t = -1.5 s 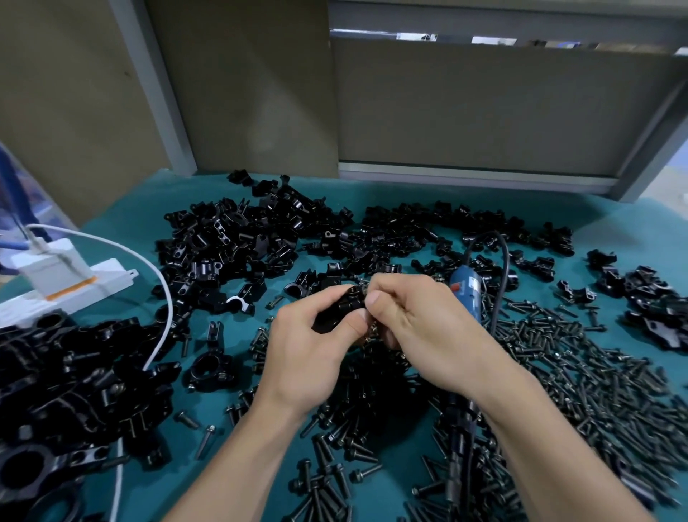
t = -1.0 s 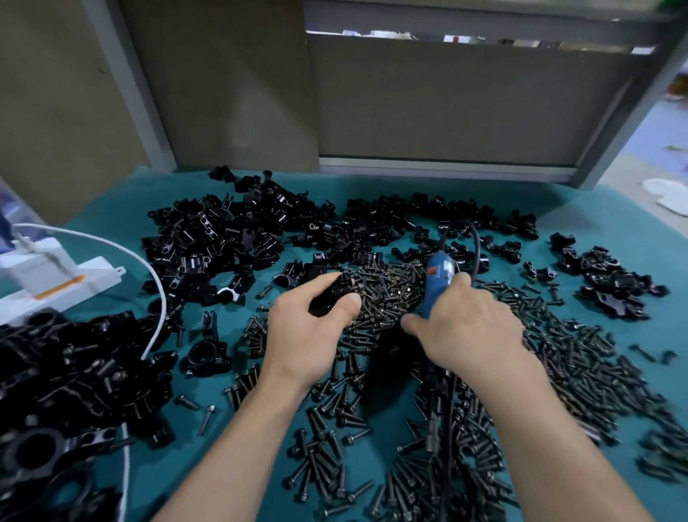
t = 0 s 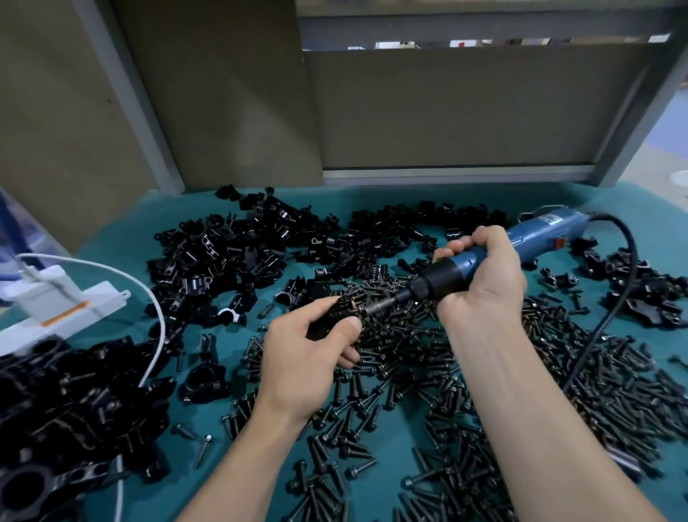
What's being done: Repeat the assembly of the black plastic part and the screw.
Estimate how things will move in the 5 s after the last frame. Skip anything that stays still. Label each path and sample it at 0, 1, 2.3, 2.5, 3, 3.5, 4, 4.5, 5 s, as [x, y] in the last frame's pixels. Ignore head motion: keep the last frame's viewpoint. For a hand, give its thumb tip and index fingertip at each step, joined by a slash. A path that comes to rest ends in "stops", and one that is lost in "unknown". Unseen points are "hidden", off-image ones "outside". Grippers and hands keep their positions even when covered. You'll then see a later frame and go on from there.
black plastic clamp: [332, 317] [340, 329] [325, 324] [326, 326] [332, 334] [320, 321] [313, 312] [308, 313] [297, 309]
blue electric screwdriver: [489, 258] [483, 247] [463, 254] [464, 242] [465, 224] [483, 239] [456, 297] [447, 310] [447, 310]
dark metal screw: [356, 308] [342, 314] hidden hidden hidden hidden hidden hidden hidden
left hand: [354, 320]/[351, 292] [346, 326]/[344, 315] [348, 339]/[341, 329] [347, 342]/[338, 338] [359, 349]/[345, 343] [355, 334]/[347, 320] [339, 322]/[334, 310] [336, 325]/[328, 318] [325, 308]/[309, 298]
right hand: [458, 235]/[475, 237] [445, 232]/[463, 234] [428, 238]/[446, 236] [422, 235]/[444, 229] [412, 228]/[437, 212] [459, 212]/[463, 209] [444, 270]/[464, 293] [396, 379]/[382, 382] [409, 379]/[376, 374]

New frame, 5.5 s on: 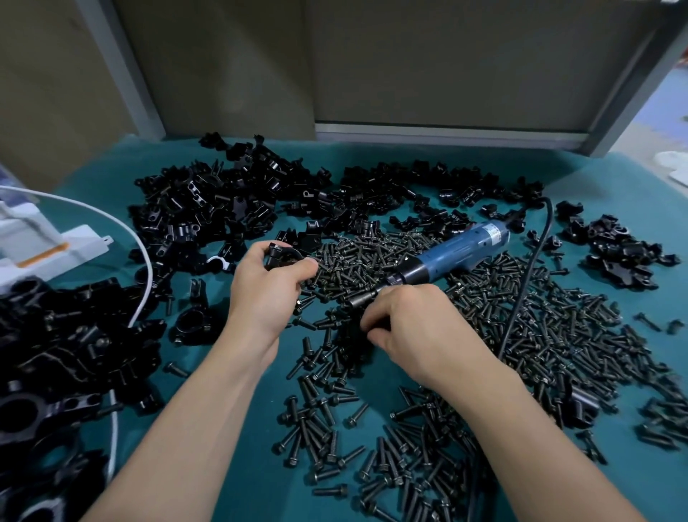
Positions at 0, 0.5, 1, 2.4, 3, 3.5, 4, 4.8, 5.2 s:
black plastic clamp: [283, 257] [325, 271] [337, 265] [341, 266] [337, 269] [348, 282] [348, 291] [327, 262] [318, 274]
dark metal screw: hidden [388, 259] [360, 251] [362, 260] [358, 261] [369, 258] [359, 279] [364, 258] hidden
left hand: [310, 261]/[296, 251] [353, 284]/[345, 263] [367, 278]/[357, 252] [368, 288]/[362, 254] [368, 293]/[358, 262] [341, 238]/[375, 271] [377, 317]/[358, 273] [329, 231]/[349, 261] [319, 248]/[339, 259]
right hand: [369, 326]/[356, 323] [390, 267]/[386, 252] [366, 257]/[364, 250] [368, 263]/[365, 264] [362, 266]/[373, 284] [374, 257]/[379, 273] [370, 281]/[377, 296] [371, 262]/[372, 260] [459, 314]/[444, 317]

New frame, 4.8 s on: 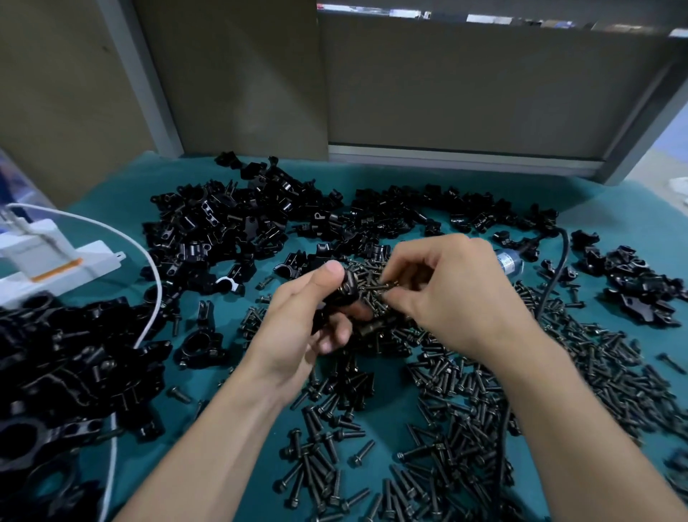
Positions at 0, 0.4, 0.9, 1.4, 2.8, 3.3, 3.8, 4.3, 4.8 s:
black plastic clamp: [338, 293] [327, 301] [323, 300] [335, 310] [345, 322] [352, 324] [363, 328] [377, 327] [378, 303]
dark metal screw: hidden hidden hidden [415, 309] [374, 327] [378, 316] [383, 311] [392, 314] hidden
left hand: [341, 261]/[360, 292] [330, 275]/[349, 287] [320, 273]/[351, 304] [332, 281]/[364, 311] [348, 290]/[375, 323] [367, 316]/[380, 318] [388, 351]/[391, 296] [404, 362]/[388, 316] [406, 327]/[385, 295]
right hand: [382, 292]/[383, 291] [472, 348]/[456, 351] [421, 353]/[411, 358] [419, 316]/[419, 324] [378, 318]/[384, 314] [378, 299]/[383, 334] [389, 304]/[390, 333] [395, 311]/[391, 322] [410, 286]/[412, 322]

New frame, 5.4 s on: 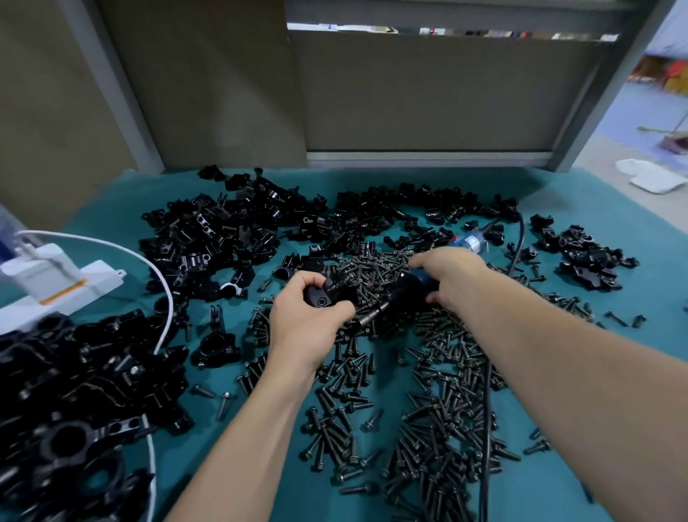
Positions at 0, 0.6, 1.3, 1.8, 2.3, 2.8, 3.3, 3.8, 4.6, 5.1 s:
black plastic clamp: [328, 295] [352, 302] [352, 291] [345, 291] [345, 291] [343, 292] [344, 293] [341, 292] [336, 280] [250, 277]
blue electric screwdriver: [428, 274] [470, 234] [473, 224] [466, 221] [463, 220] [459, 219] [459, 218] [459, 213] [475, 226] [404, 283]
left hand: [352, 311]/[335, 294] [358, 304]/[337, 326] [358, 292]/[330, 318] [352, 293]/[326, 324] [352, 293]/[327, 325] [353, 298]/[329, 324] [353, 297]/[328, 322] [351, 296]/[331, 325] [339, 266]/[330, 307] [269, 271]/[258, 276]
right hand: [404, 257]/[431, 267] [446, 214]/[462, 217] [442, 209]/[459, 212] [434, 207]/[451, 207] [427, 208]/[446, 207] [426, 209]/[446, 206] [424, 208]/[444, 205] [423, 205]/[444, 199] [482, 199]/[465, 209] [387, 262]/[420, 271]

